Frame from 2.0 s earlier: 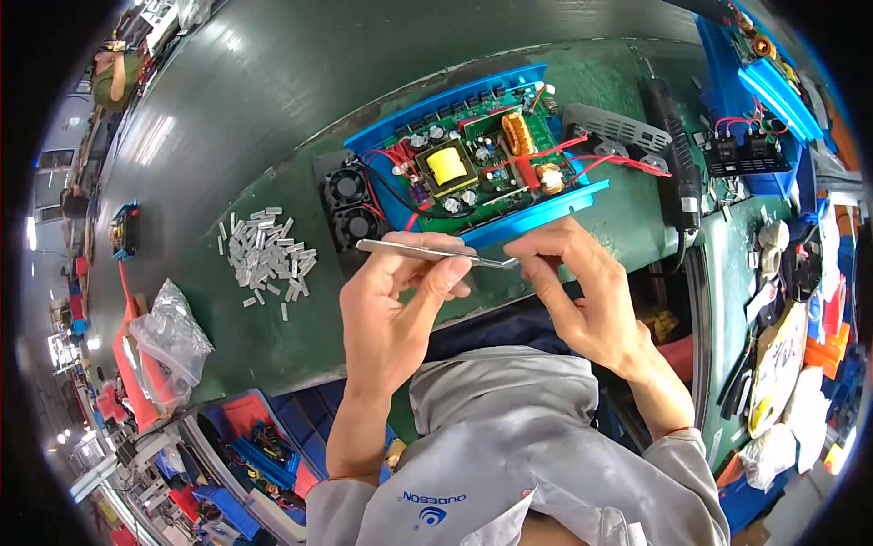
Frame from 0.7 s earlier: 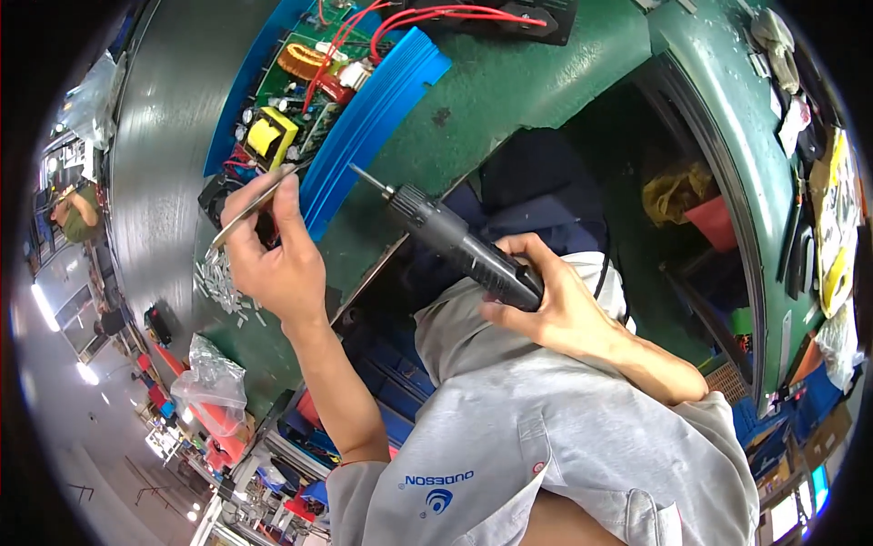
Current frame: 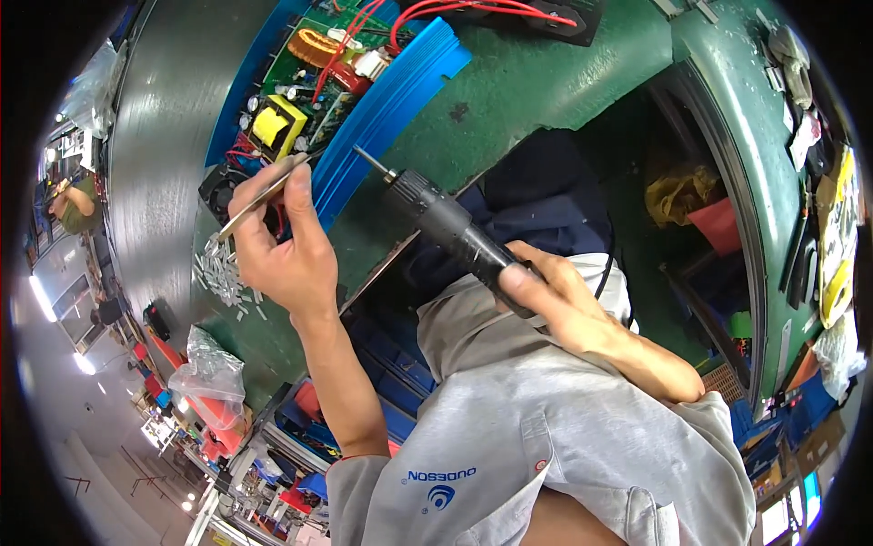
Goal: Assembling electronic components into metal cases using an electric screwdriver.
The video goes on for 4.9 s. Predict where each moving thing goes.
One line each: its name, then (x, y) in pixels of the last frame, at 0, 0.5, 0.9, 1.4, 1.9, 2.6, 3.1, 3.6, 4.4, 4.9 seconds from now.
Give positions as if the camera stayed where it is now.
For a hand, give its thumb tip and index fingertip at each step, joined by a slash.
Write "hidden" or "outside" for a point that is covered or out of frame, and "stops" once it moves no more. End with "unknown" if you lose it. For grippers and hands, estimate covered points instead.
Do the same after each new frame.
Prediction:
blue metal case with circuit board and wired end panels: (327, 98) (327, 98) (327, 98) (327, 98) (327, 98) (331, 109) (320, 103) (326, 94) (307, 88) (307, 88)
black electric screwdriver: (461, 238) (468, 240) (494, 249) (503, 245) (488, 248) (487, 262) (491, 251) (505, 247) outside outside
metal tweezers: (262, 198) (261, 189) (306, 196) (318, 208) (229, 246) (315, 285) (367, 228) (380, 222) (254, 320) (252, 320)
small metal clamp bar: hidden hidden hidden (336, 140) (319, 127) (319, 127) (319, 127) (319, 127) hidden hidden
left hand: (295, 167)/(277, 162) (290, 164)/(276, 161) (328, 178)/(303, 177) (342, 179)/(316, 172) (241, 216)/(263, 186) (329, 242)/(305, 226) (352, 205)/(330, 166) (366, 194)/(354, 151) (255, 309)/(248, 304) (250, 311)/(248, 318)
right hand: (502, 275)/(489, 279) (530, 233)/(490, 293) (553, 237)/(505, 286) (574, 253)/(509, 300) (515, 319)/(500, 295) (510, 334)/(501, 303) (541, 272)/(509, 295) (554, 237)/(500, 287) outside (192, 532)/(145, 532)

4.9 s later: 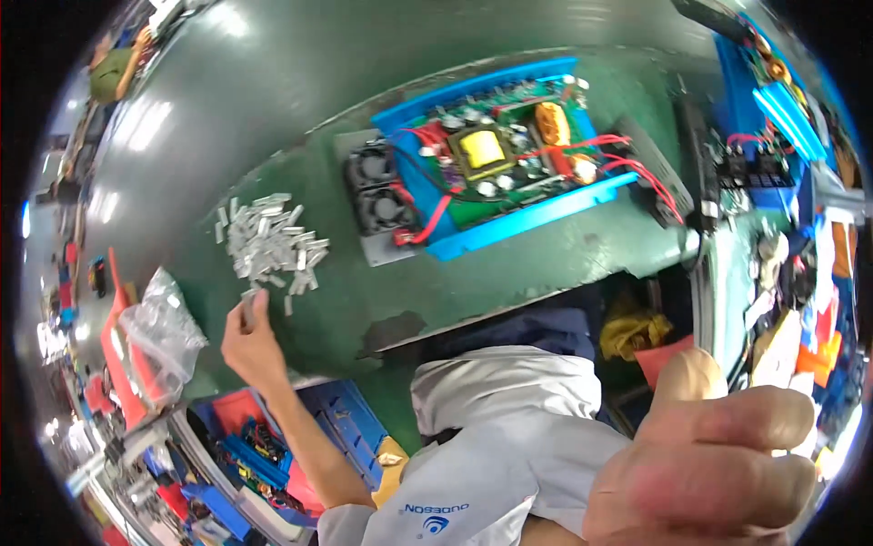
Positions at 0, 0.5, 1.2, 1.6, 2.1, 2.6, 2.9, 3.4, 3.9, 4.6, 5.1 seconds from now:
black electric screwdriver: (698, 164) (698, 164) (698, 164) (698, 164) (698, 164) (698, 164) (698, 164) (698, 164) (715, 155) (625, 323) (628, 333)
metal tweezers: (259, 303) (253, 301) (253, 286) (254, 277) (313, 284) (416, 296) (417, 285) (473, 246) (435, 239) (419, 209) (410, 208)
small metal clamp bar: hidden hidden hidden (263, 256) (332, 273) (464, 305) (528, 274) (552, 270) (503, 214) (478, 196) (466, 196)
left hand: (257, 292)/(246, 297) (258, 285)/(249, 285) (215, 235)/(209, 207) (265, 276)/(251, 256) (262, 277)/(256, 273) (398, 266)/(429, 270) (411, 248)/(439, 265) (488, 254)/(487, 236) (447, 239)/(441, 227) (438, 206)/(437, 198) (433, 203)/(424, 187)
right hand: outside (474, 416)/(452, 411) (506, 312)/(485, 316) (519, 304)/(503, 310) (493, 325)/(480, 323) (496, 313)/(489, 292) (535, 287)/(532, 257) (561, 272)/(556, 258) (708, 212)/(731, 192) (549, 393)/(566, 350) (558, 355)/(531, 335)

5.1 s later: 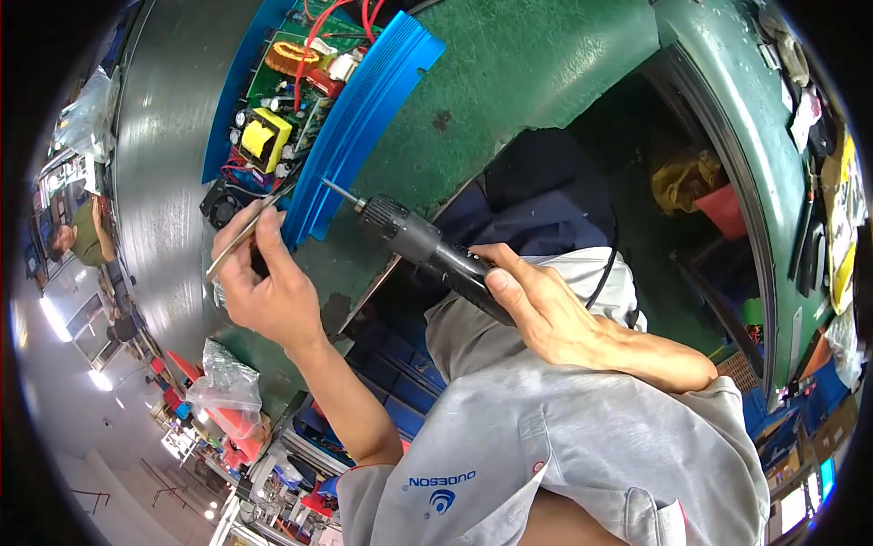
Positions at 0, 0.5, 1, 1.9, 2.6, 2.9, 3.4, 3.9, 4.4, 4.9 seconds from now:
blue metal case with circuit board and wired end panels: (314, 109) (314, 109) (314, 109) (314, 109) (302, 110) (305, 110) (267, 107) (340, 86) (393, 112) (331, 115)
black electric screwdriver: (439, 257) (439, 256) (432, 248) (448, 261) (441, 264) (440, 259) (485, 246) (615, 46) outside outside
metal tweezers: (245, 232) (248, 229) (244, 222) (295, 229) (346, 215) (355, 213) (307, 145) (274, 95) (341, 216) (367, 193)
small metal clamp bar: (293, 177) (296, 177) (292, 170) (308, 170) (330, 164) (337, 165) hidden hidden hidden hidden
left hand: (261, 212)/(249, 206) (262, 211)/(250, 204) (257, 204)/(244, 199) (308, 208)/(283, 203) (337, 222)/(311, 182) (332, 228)/(315, 184) (251, 149)/(242, 150) (268, 105)/(269, 137) (353, 187)/(411, 219) (355, 186)/(433, 174)
right hand: (490, 274)/(471, 255) (492, 269)/(470, 261) (488, 256)/(461, 261) (530, 254)/(484, 290) (506, 285)/(496, 285) (522, 266)/(499, 284) (577, 251)/(532, 268) (656, 111)/(660, 69) (628, 108)/(621, 92) outside

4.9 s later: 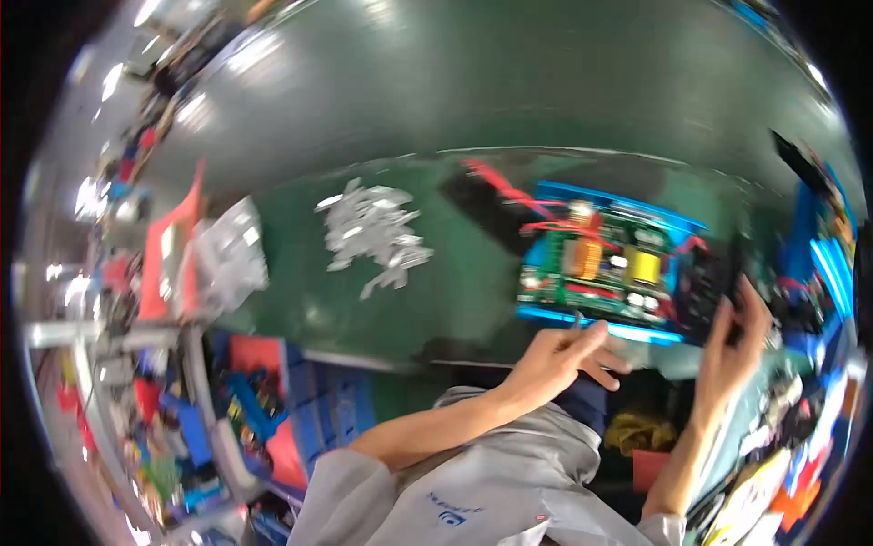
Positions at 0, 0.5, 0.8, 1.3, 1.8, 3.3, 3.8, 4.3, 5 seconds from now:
blue metal case with circuit board and wired end panels: (607, 263) (620, 242) stops
black electric screwdriver: (738, 273) (738, 273) (738, 273) (738, 273) (738, 273) (645, 398) (628, 398) (630, 387) hidden
metal tweezers: (577, 322) (362, 298) (407, 307) (530, 328) (601, 308) (591, 254) (585, 257) (604, 255) hidden
small metal clamp bar: hidden (376, 281) (449, 301) (609, 343) (643, 340) hidden (617, 273) (630, 273) hidden
left hand: (594, 323)/(609, 349) (375, 294)/(366, 281) (399, 310)/(400, 311) (547, 308)/(565, 321) (603, 321)/(605, 301) (593, 263)/(593, 250) (595, 264)/(595, 249) (614, 263)/(614, 245) (643, 292)/(624, 275)
right hand: (724, 309)/(738, 286) (656, 316)/(656, 299) (589, 353)/(596, 333) (613, 352)/(616, 344) (644, 346)/(641, 332) (600, 427)/(610, 410) (621, 427)/(606, 409) (625, 419)/(603, 404) (656, 386)/(620, 383)

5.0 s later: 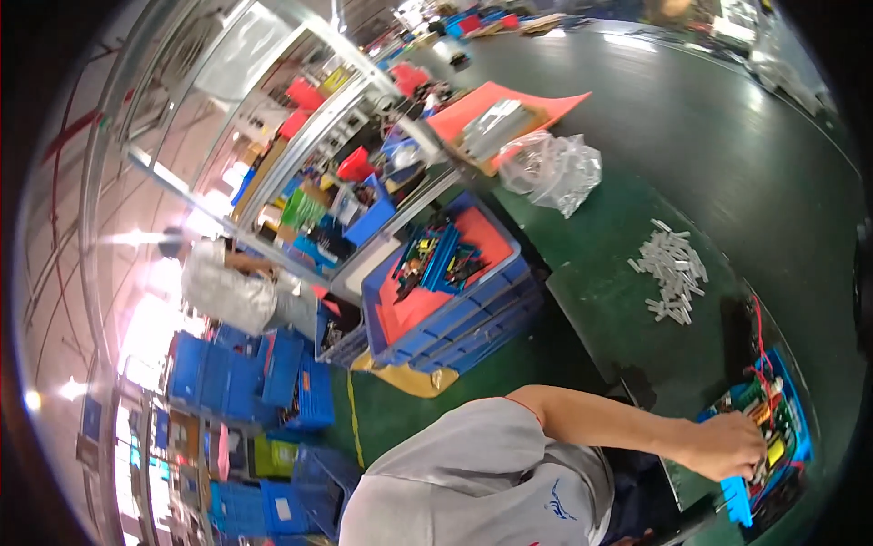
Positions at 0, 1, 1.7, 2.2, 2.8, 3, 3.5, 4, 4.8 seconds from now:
black electric screwdriver: hidden outside (661, 544) (657, 542) outside outside outside (650, 541) (656, 501)
metal tweezers: hidden (719, 471) (723, 496) (711, 509) (707, 438) (703, 413) (688, 354) stops
small metal clamp bar: hidden hidden hidden hidden hidden hidden (645, 271) (685, 324) (740, 428)
left hand: (739, 485)/(743, 464) (726, 476)/(742, 474) (729, 477)/(756, 476) (721, 482)/(742, 482) (724, 401)/(729, 398) (704, 390)/(720, 360) (637, 268)/(644, 260) (639, 296)/(640, 289) (743, 417)/(748, 413)
right hand: outside/(642, 537) outside/(603, 543) outside/(610, 538) outside/(619, 538) outside outside outside outside/(627, 536) (636, 519)/(633, 496)

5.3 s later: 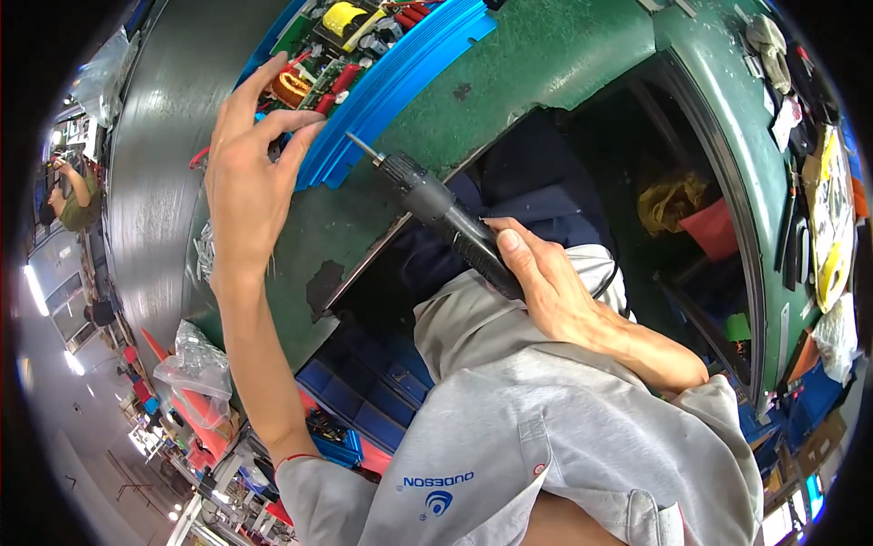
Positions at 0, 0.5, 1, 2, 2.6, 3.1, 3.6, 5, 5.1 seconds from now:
black electric screwdriver: (453, 222) (469, 238) (491, 244) (537, 213) (540, 226) (508, 198) (489, 195) (553, 212) (561, 193)
small metal clamp bar: hidden hidden hidden hidden (255, 275) (303, 92) (360, 74) hidden hidden
left hand: (300, 124)/(303, 110) (317, 132)/(314, 125) (332, 138)/(329, 129) (333, 174)/(316, 145) (251, 288)/(249, 291) (284, 99)/(287, 91) (335, 82)/(335, 71) (386, 114)/(382, 83) (392, 98)/(390, 54)
right hand: (498, 234)/(480, 233) (511, 212)/(450, 266) (525, 224)/(477, 270) (569, 204)/(536, 228) (575, 230)/(542, 239) (563, 213)/(520, 210) (548, 205)/(511, 220) (586, 192)/(527, 254) (595, 180)/(537, 247)

